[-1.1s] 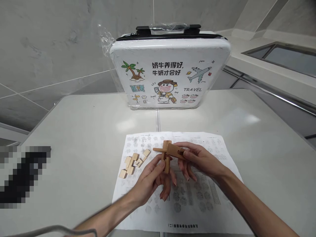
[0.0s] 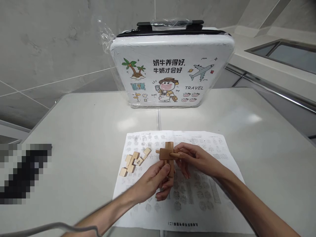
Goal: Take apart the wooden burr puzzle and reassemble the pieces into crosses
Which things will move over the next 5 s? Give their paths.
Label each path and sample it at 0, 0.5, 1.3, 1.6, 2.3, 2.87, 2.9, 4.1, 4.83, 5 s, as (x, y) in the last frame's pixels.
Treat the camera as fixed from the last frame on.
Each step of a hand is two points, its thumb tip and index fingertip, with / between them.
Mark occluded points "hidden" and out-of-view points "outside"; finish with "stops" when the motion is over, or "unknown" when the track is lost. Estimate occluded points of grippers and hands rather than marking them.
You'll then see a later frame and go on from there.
dark wooden cross puzzle with round rod: (169, 156) (171, 160) (174, 164) (172, 154) (208, 127) stops
dark flat slotted wooden piece: (167, 154) (166, 159) (166, 164) (168, 151) (207, 125) stops
light notched wooden piece marked 1: (126, 166) (126, 166) (126, 166) (126, 166) (126, 166) (126, 166) (126, 166) (136, 159) (160, 158) (159, 158)
light notched wooden piece marked 2: (133, 162) (133, 162) (133, 162) (133, 162) (133, 162) (133, 162) (133, 162) (141, 157) (165, 158) (165, 157)
light notched wooden piece marked 3: (144, 157) (144, 157) (144, 157) (144, 157) (144, 157) (144, 157) (144, 157) (145, 157) (171, 157) (171, 157)
left hand: (169, 165)/(169, 177) (175, 172)/(173, 184) (174, 176)/(173, 190) (166, 161)/(174, 179) (169, 162)/(173, 175) (172, 166)/(173, 178) (173, 167)/(174, 179) (146, 173)/(150, 148) (172, 178)/(167, 145) (162, 172)/(161, 148)
right hand: (176, 154)/(173, 157) (175, 159)/(172, 162) (177, 167)/(180, 176) (181, 157)/(179, 166) (205, 127)/(203, 128) (209, 127)/(209, 128) (209, 127)/(209, 128) (190, 135)/(194, 144) (173, 160)/(175, 154) (171, 168)/(173, 158)

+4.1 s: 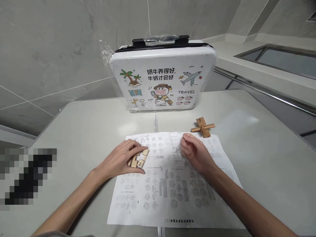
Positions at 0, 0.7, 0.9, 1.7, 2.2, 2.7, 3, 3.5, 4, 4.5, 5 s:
light notched wooden piece marked 1: (134, 159) (156, 158) (155, 158) (150, 157) (155, 162) (157, 162) (157, 163) (156, 162) (157, 162) (149, 151) (151, 152)
light notched wooden piece marked 2: (139, 157) (161, 158) (161, 157) (159, 150) (159, 150) (159, 150) (159, 150) (159, 150) (159, 150) (159, 150) (164, 156)
light notched wooden piece marked 3: (143, 158) (167, 157) (167, 157) (168, 155) (160, 161) (160, 164) (161, 164) (155, 162) (157, 158) (149, 148) (151, 149)
left hand: (144, 174)/(148, 149) (168, 177)/(163, 146) (159, 172)/(158, 149) (160, 169)/(155, 148) (157, 170)/(158, 152) (159, 171)/(162, 157) (159, 172)/(164, 156) (168, 181)/(161, 155) (166, 182)/(161, 154) (159, 163)/(153, 145) (160, 165)/(154, 146)
right hand: (183, 136)/(188, 144) (169, 160)/(170, 154) (168, 168)/(169, 158) (167, 169)/(167, 146) (156, 180)/(162, 152) (157, 180)/(162, 155) (158, 179)/(162, 156) (162, 163)/(162, 160) (164, 163)/(162, 160) (163, 163)/(164, 154) (165, 160)/(165, 159)

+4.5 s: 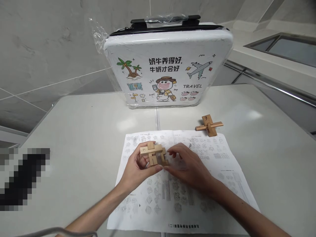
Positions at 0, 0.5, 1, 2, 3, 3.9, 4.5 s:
light notched wooden piece marked 1: (152, 153) (154, 154) (155, 156) (158, 161) (162, 160) (170, 149) (193, 129)
light notched wooden piece marked 2: (162, 159) (167, 157) (165, 155) (167, 162) (164, 171) (170, 149) (193, 130)
light notched wooden piece marked 3: (151, 149) (153, 150) (153, 152) (156, 156) (161, 161) (169, 149) (192, 128)
left hand: (163, 167)/(155, 145) (164, 168)/(156, 146) (166, 169)/(157, 145) (169, 174)/(161, 149) (171, 181)/(166, 153) (168, 171)/(159, 142) (166, 168)/(163, 150)
right hand: (166, 165)/(168, 155) (168, 161)/(168, 160) (167, 163)/(165, 157) (170, 163)/(168, 165) (168, 168)/(166, 162) (176, 146)/(174, 160) (193, 132)/(189, 133)

